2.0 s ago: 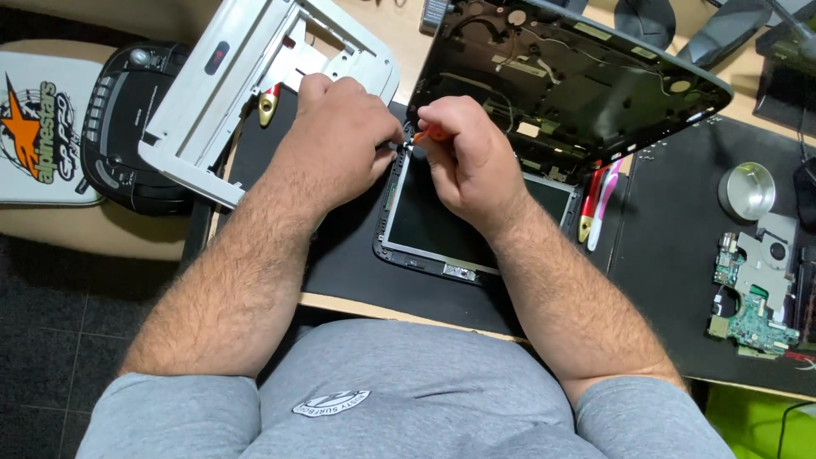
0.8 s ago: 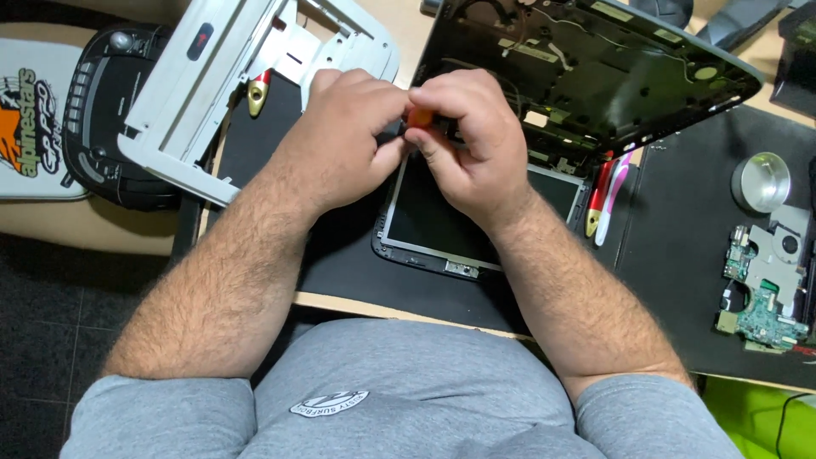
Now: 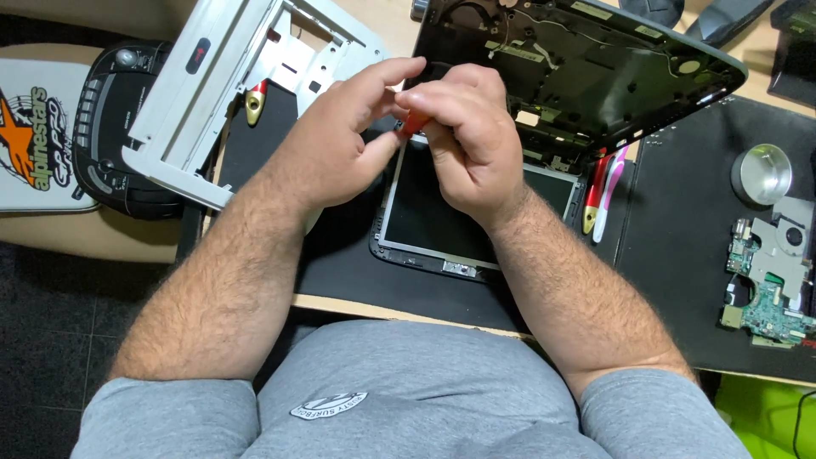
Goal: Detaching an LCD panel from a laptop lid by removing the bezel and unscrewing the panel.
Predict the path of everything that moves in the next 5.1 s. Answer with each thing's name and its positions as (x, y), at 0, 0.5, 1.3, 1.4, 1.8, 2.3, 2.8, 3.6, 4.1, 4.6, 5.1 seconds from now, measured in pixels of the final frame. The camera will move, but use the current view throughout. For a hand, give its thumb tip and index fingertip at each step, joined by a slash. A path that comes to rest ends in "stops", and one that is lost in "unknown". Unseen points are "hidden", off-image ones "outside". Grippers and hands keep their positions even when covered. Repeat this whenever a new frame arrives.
orange-handled screwdriver: (413, 121) (416, 123) (411, 136) (413, 124) (416, 127) (415, 126) (416, 125) (415, 125) (415, 133) (421, 126) (444, 117)
left hand: (399, 132)/(423, 64) (398, 133)/(427, 61) (408, 139)/(425, 67) (401, 144)/(426, 60) (400, 145)/(425, 62) (395, 141)/(429, 67) (403, 137)/(421, 65) (401, 139)/(424, 69) (405, 142)/(419, 71) (405, 145)/(420, 71) (402, 145)/(401, 128)
right hand: (429, 118)/(405, 99) (429, 121)/(410, 97) (402, 138)/(406, 127) (423, 125)/(410, 118) (420, 129)/(411, 109) (428, 130)/(410, 107) (415, 139)/(410, 107) (428, 135)/(409, 105) (403, 149)/(406, 110) (413, 132)/(412, 96) (444, 124)/(457, 79)

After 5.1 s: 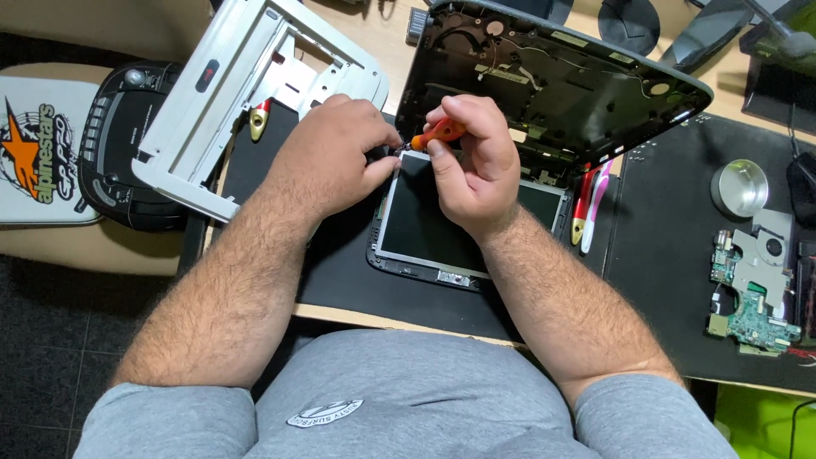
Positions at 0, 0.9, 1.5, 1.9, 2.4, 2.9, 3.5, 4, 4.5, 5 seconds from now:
orange-handled screwdriver: (436, 133) (434, 181) (654, 148) (768, 130) (733, 122) (747, 121) (619, 298) (596, 294) (599, 295) (589, 301)
left hand: (397, 159)/(396, 143) (405, 181)/(403, 178) (418, 207)/(424, 194) (414, 209)/(408, 197) (413, 208)/(411, 193) (414, 209)/(409, 193) (428, 244)/(435, 220) (511, 290)/(519, 271) (531, 290)/(537, 270) (555, 301)/(553, 285)
right hand: (436, 139)/(447, 98) (408, 173)/(405, 176) (466, 210)/(453, 204) (742, 126)/(745, 128) (711, 125)/(709, 131) (721, 125)/(724, 122) (623, 312)/(632, 288) (583, 288)/(586, 273) (589, 293)/(588, 276) (578, 302)/(588, 274)

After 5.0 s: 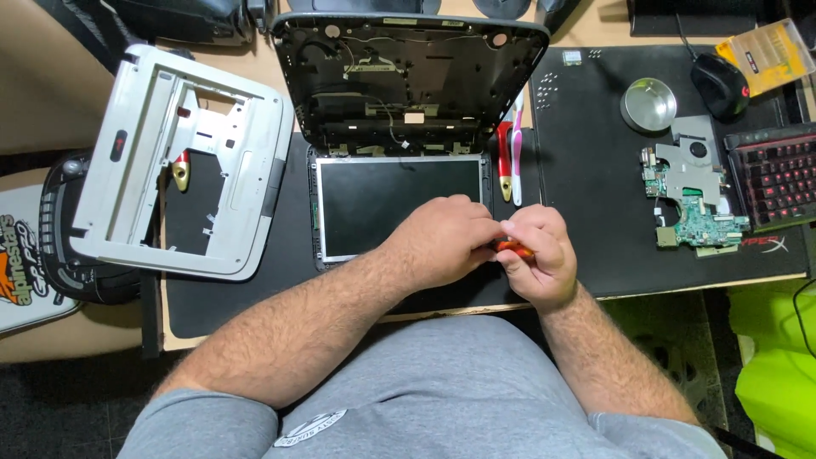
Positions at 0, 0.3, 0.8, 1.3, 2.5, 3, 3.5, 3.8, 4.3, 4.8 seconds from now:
orange-handled screwdriver: (513, 247) (512, 246) (511, 247) (514, 242) (511, 244) (505, 244) (506, 241) (514, 239) (514, 241) (528, 240)
left hand: (493, 258)/(489, 244) (495, 254)/(490, 245) (512, 259)/(501, 247) (501, 248)/(503, 246) (503, 251)/(496, 243) (504, 252)/(494, 244) (507, 255)/(493, 240) (462, 258)/(467, 228) (461, 252)/(472, 227) (468, 250)/(473, 229)
right hand: (504, 251)/(504, 224) (500, 251)/(518, 242) (519, 267)/(508, 234) (518, 259)/(510, 248) (518, 251)/(509, 236) (514, 258)/(507, 241) (498, 246)/(512, 235) (514, 242)/(524, 233) (502, 238)/(518, 223) (519, 241)/(544, 227)

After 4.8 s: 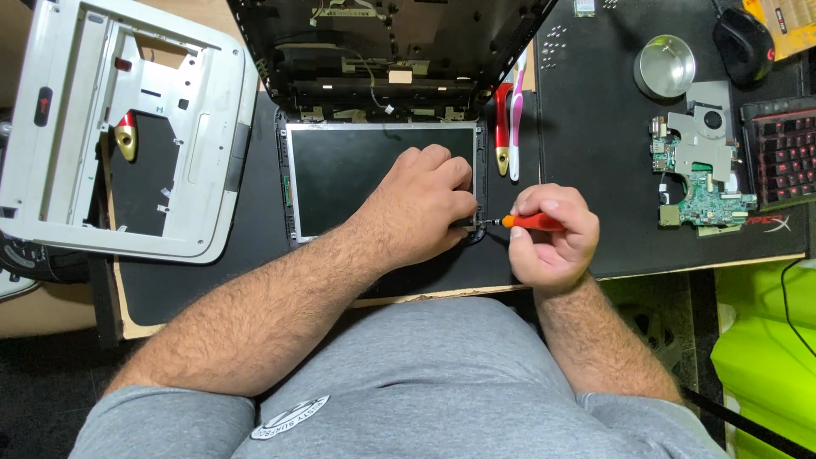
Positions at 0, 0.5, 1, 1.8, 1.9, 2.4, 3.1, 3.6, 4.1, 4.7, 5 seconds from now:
orange-handled screwdriver: (525, 222) (530, 224) (526, 250) (520, 241) (521, 237) (680, 0) outside outside (498, 227) (482, 226) (486, 216)
left hand: (459, 229)/(466, 207) (481, 223)/(473, 212) (498, 238)/(487, 231) (493, 217)/(493, 215) (494, 215)/(493, 215) (478, 227)/(452, 229) (463, 211)/(445, 226) (469, 216)/(450, 225) (344, 244)/(351, 148) (329, 248)/(354, 142) (338, 250)/(353, 144)
right hand: (516, 222)/(544, 209) (517, 227)/(550, 217) (494, 237)/(494, 235) (497, 218)/(498, 218) (498, 220)/(496, 218) (664, 3)/(659, 10) (623, 12)/(624, 19) outside (480, 230)/(477, 220) (470, 232)/(469, 214) (465, 238)/(467, 202)

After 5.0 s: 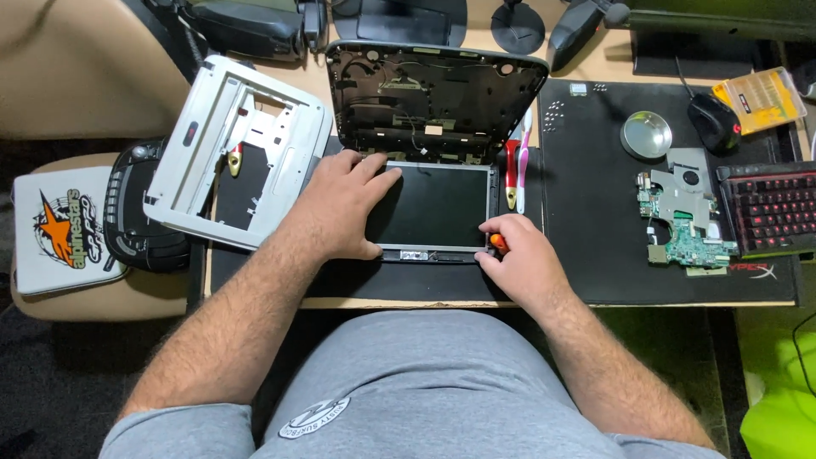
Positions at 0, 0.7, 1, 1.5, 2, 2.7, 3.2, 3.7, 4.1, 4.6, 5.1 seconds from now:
orange-handled screwdriver: (497, 241) (525, 247) (505, 245) (504, 248) (512, 240) (548, 210) (554, 217) (547, 219) (566, 226) (700, 253) (689, 311)
LCD panel: (425, 205) (429, 203) (426, 204) (421, 204) (423, 201) (440, 175) (446, 176) (443, 176) (457, 179) (614, 145) (622, 214)
left hand: (377, 252)/(397, 173) (386, 250)/(401, 171) (390, 247)/(404, 175) (401, 240)/(369, 149) (272, 208)/(301, 160) (372, 187)/(344, 146) (412, 166)/(413, 158) (405, 159)/(412, 146) (401, 168)/(407, 154) (406, 175)/(401, 170) (413, 191)/(416, 179)
right hand: (479, 258)/(482, 229) (499, 254)/(505, 214) (480, 261)/(485, 211) (487, 240)/(483, 215) (494, 232)/(488, 207) (514, 192)/(517, 186) (521, 197)/(526, 190) (515, 199)/(518, 193) (533, 199)/(537, 195) (685, 221)/(681, 243) (685, 279)/(680, 284)

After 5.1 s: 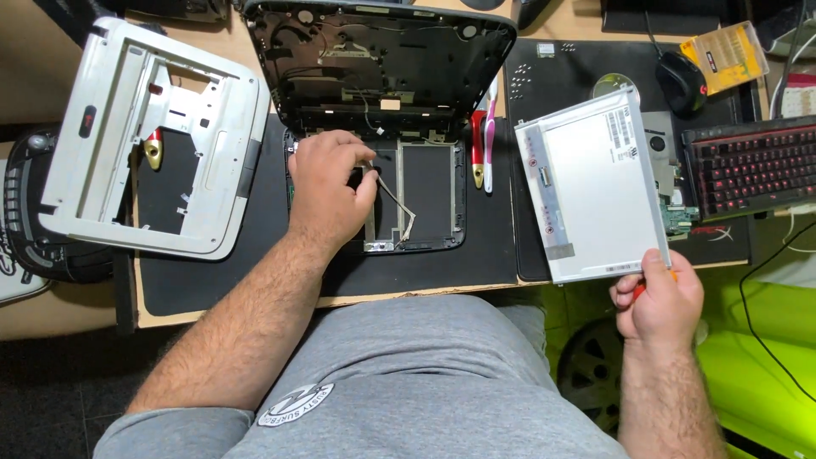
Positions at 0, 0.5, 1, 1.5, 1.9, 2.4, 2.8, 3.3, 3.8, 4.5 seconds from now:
orange-handled screwdriver: (655, 283) (628, 270) (618, 271) (639, 238) (612, 204) (607, 214) stops
LCD panel: (592, 186) (568, 192) (555, 194) stops
black laptop chassis with lid: (379, 121) (379, 121) (379, 121) (381, 120) (381, 127) (370, 136) (392, 258) (393, 263) (391, 264) (386, 261)
red-handled paintbrush: (478, 138) (478, 138) (478, 138) (478, 138) (478, 138) (478, 138) (478, 138) (478, 138) (478, 138) (469, 109)
left hand: (372, 175)/(373, 162) (342, 186)/(336, 162) (274, 121)/(227, 63) (285, 107)/(278, 69) (273, 102)/(282, 90) (245, 103)/(258, 95) (301, 187)/(310, 175) (315, 229)/(308, 207) (308, 232)/(296, 201) (278, 264)/(276, 234)
right hand: (652, 250)/(647, 254) (606, 257)/(598, 250) (590, 263)/(598, 249) (621, 248)/(637, 236) (604, 227)/(609, 215) (593, 231)/(603, 216) (505, 308)/(523, 271) (491, 306)/(475, 295) (500, 286)/(485, 269) (463, 133)/(458, 117)

